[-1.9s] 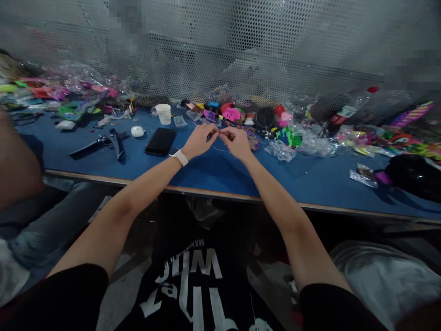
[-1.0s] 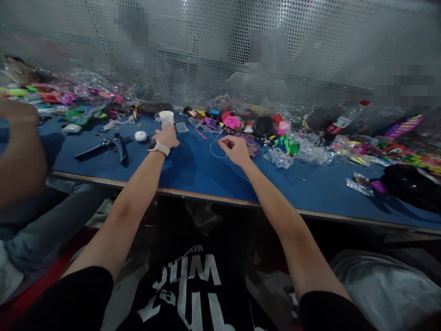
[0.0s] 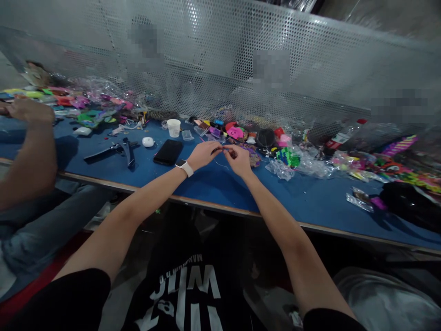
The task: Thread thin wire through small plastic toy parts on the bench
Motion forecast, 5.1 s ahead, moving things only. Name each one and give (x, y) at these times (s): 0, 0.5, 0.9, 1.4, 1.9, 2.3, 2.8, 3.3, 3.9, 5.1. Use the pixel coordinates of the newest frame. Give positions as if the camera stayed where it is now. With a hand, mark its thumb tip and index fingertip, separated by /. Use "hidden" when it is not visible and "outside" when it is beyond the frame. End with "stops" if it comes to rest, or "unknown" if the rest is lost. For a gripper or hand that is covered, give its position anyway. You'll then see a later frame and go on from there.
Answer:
right hand: (221, 149)/(221, 150) (222, 149)/(224, 158) (221, 154)/(221, 157) (219, 156)/(225, 155) (222, 152)/(229, 159) (226, 149)/(229, 160) (224, 144)/(228, 155) (222, 150)/(223, 152) stops

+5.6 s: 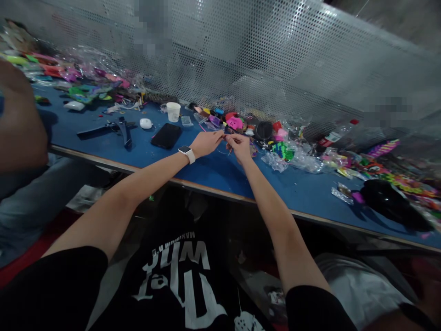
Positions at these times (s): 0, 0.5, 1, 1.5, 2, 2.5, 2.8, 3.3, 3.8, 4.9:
right hand: (224, 134)/(226, 139) (226, 137)/(228, 145) (221, 131)/(226, 145) (222, 136)/(221, 142) (222, 144)/(221, 141) (220, 139)/(220, 138) (223, 131)/(223, 137) (223, 132)/(229, 144) (220, 132)/(224, 134) (220, 135)/(220, 138)

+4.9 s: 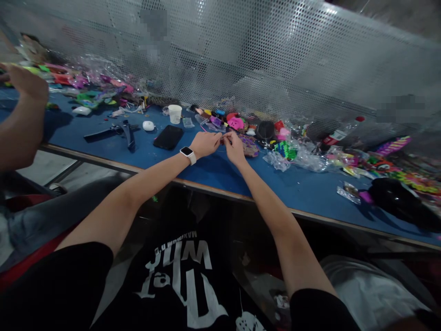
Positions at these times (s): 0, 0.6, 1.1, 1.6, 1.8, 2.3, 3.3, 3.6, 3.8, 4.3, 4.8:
right hand: (220, 135)/(221, 138) (216, 145)/(225, 136) (224, 135)/(226, 145) (221, 132)/(226, 144) (220, 134)/(225, 146) (220, 133)/(223, 148) (223, 143)/(222, 137) (220, 148)/(222, 136) (217, 145)/(221, 139) (226, 131)/(227, 141) (229, 133)/(229, 138)

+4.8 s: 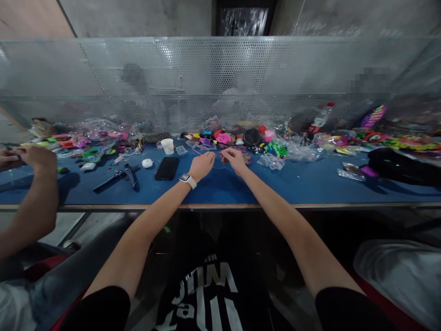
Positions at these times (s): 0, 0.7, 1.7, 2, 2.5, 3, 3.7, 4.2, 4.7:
right hand: (219, 151)/(220, 155) (218, 155)/(216, 156) (219, 162)/(214, 159) (218, 165)/(213, 157) (217, 168)/(210, 156) (211, 164)/(212, 158) (217, 159)/(216, 158) (216, 161)/(215, 164) (214, 157)/(219, 159)

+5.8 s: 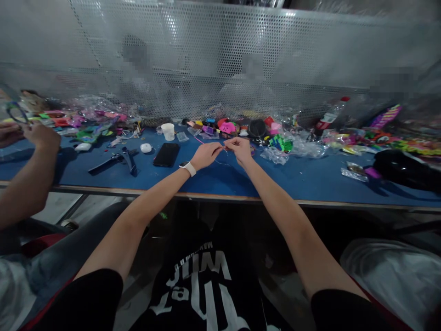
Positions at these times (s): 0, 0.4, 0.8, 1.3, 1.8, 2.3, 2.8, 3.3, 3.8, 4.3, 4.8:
right hand: (220, 141)/(228, 144) (222, 141)/(226, 146) (219, 148)/(216, 149) (218, 152)/(220, 144) (215, 149)/(221, 151) (222, 142)/(222, 151) (218, 145)/(220, 146) (215, 146)/(218, 151) (219, 152)/(219, 148) (216, 149)/(222, 151) (221, 144)/(223, 150)

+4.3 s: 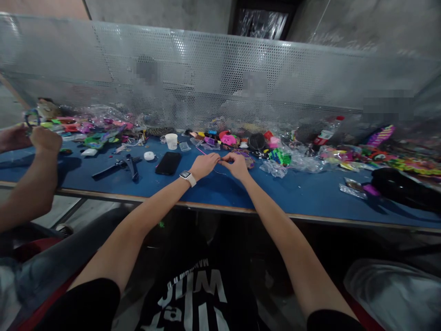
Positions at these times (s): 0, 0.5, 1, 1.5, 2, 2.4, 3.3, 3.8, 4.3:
right hand: (216, 160)/(222, 162) (221, 156)/(223, 162) (221, 157)/(226, 164) (219, 157)/(222, 152) (220, 158)/(217, 158) (219, 160)/(217, 159) (215, 158)/(217, 155) (215, 166)/(216, 160) (218, 162)/(215, 163)

